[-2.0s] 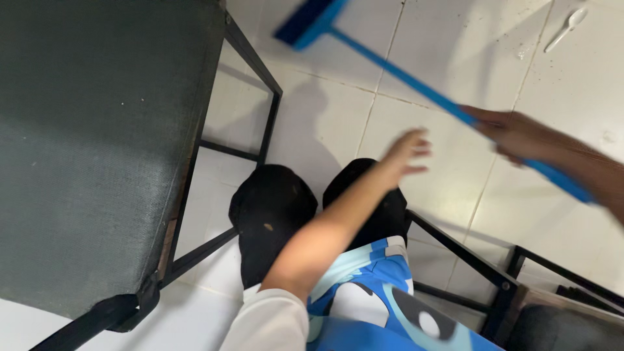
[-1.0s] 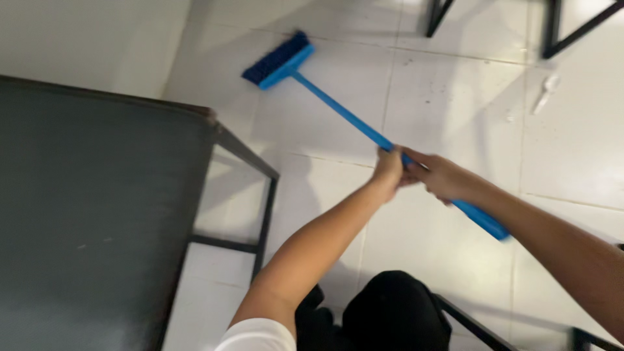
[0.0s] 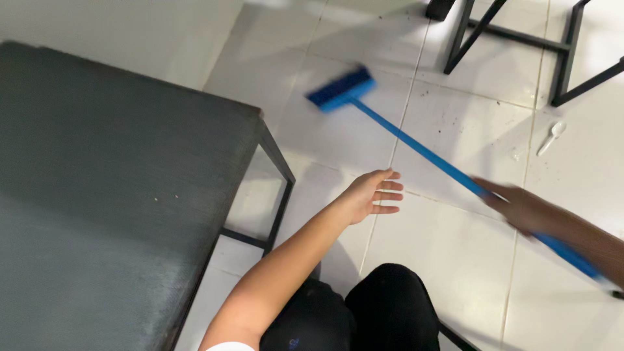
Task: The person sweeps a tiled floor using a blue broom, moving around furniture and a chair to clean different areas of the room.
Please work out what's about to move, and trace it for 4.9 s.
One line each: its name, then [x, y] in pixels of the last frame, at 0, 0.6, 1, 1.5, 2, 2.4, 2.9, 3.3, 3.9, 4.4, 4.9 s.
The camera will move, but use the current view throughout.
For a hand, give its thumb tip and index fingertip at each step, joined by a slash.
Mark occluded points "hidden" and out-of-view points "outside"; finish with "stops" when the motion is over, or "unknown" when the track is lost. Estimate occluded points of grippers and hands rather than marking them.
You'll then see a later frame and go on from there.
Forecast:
blue broom: [434, 159] [275, 113] [349, 129] [328, 127] [457, 195] [413, 168] [554, 225] [413, 181] [501, 213] [551, 225] [483, 192]
left hand: [388, 170]/[396, 177] [311, 135]/[327, 137] [375, 161]/[378, 179] [326, 155]/[329, 155] [441, 253]/[437, 236] [416, 224]/[406, 210] [503, 312]/[526, 296] outside/[526, 324] [573, 242]/[519, 271] [569, 186]/[529, 212] outside
right hand: [483, 197]/[475, 179] [316, 139]/[304, 127] [380, 174]/[371, 165] [343, 167]/[346, 155] [424, 230]/[449, 210] [403, 180]/[408, 179] [495, 226]/[503, 239] [350, 183]/[362, 184] [454, 193]/[460, 191] [495, 207]/[500, 212] [439, 191]/[430, 188]

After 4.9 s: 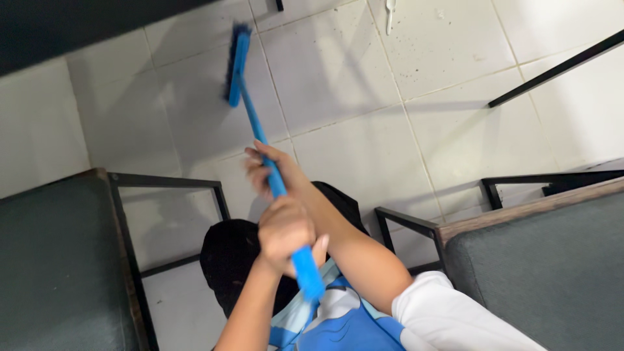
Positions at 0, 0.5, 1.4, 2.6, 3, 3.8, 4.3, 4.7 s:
blue broom: [259, 135] [344, 122] [373, 86] [378, 135] [417, 110] outside outside [444, 191]
white plastic spoon: [390, 14] [390, 14] [469, 16] hidden hidden hidden hidden hidden
left hand: [324, 232]/[306, 240] [366, 252]/[366, 229] [393, 174]/[377, 141] [385, 190]/[375, 152] [440, 171]/[480, 207] outside outside [518, 295]/outside
right hand: [260, 143]/[254, 144] [346, 130]/[354, 146] [374, 94]/[382, 107] [386, 103]/[378, 110] [408, 158]/[398, 154] [604, 92]/[604, 75] [598, 141]/[599, 120] [429, 283]/[416, 227]

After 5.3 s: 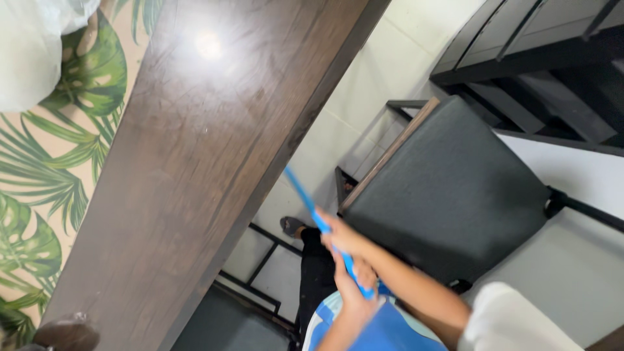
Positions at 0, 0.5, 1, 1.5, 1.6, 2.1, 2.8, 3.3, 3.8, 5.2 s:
blue broom: [305, 198] [336, 115] [331, 186] [397, 126] [412, 105] outside outside outside outside outside
left hand: [331, 252]/[353, 267] [339, 161]/[349, 178] [335, 242]/[336, 256] [361, 180]/[358, 184] [377, 155]/[376, 156] [460, 75]/[454, 70] outside outside outside outside
right hand: [325, 240]/[314, 210] [334, 149]/[337, 124] [320, 210]/[324, 203] [361, 161]/[381, 155] [376, 138]/[396, 130] [449, 56]/[452, 44] outside outside outside outside

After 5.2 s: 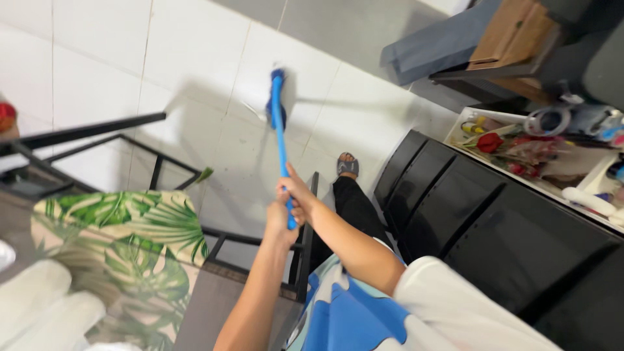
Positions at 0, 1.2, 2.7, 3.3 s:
blue broom: [282, 148] [279, 126] [448, 133] [414, 261]
white plastic spoon: [253, 111] [184, 102] hidden hidden
left hand: [285, 194]/[291, 202] [287, 165]/[294, 170] [520, 145]/[452, 168] [414, 343]/[375, 302]
right hand: [282, 192]/[288, 169] [281, 161]/[289, 139] [415, 161]/[426, 141] [367, 264]/[380, 257]

